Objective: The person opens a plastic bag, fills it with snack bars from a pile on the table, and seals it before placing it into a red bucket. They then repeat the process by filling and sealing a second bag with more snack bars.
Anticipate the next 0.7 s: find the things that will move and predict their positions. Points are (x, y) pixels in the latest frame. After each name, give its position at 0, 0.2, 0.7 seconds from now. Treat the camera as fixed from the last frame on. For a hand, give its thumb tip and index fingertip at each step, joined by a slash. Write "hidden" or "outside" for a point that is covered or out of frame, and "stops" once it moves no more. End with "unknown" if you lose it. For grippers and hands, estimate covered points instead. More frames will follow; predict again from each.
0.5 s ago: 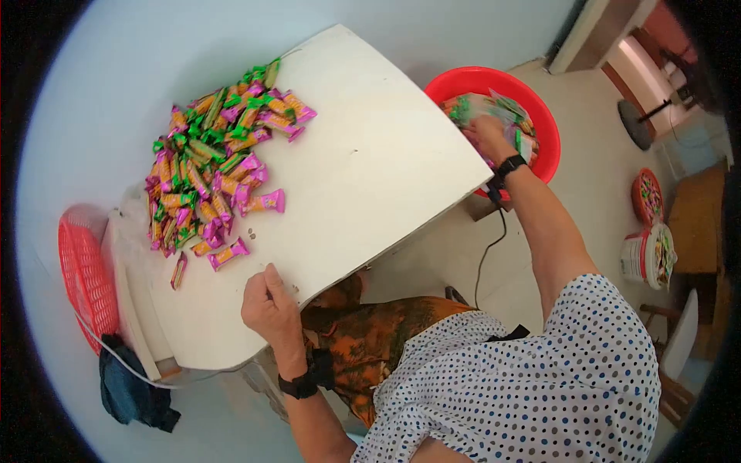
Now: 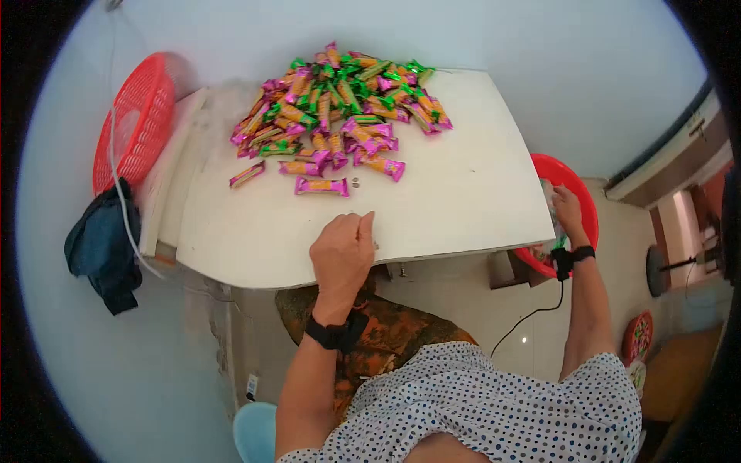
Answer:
left hand: (368, 214)/(355, 233) (363, 214)/(349, 236) (344, 214)/(344, 233)
right hand: (553, 196)/(555, 186) (572, 157)/(567, 153) (356, 84)/(329, 96)

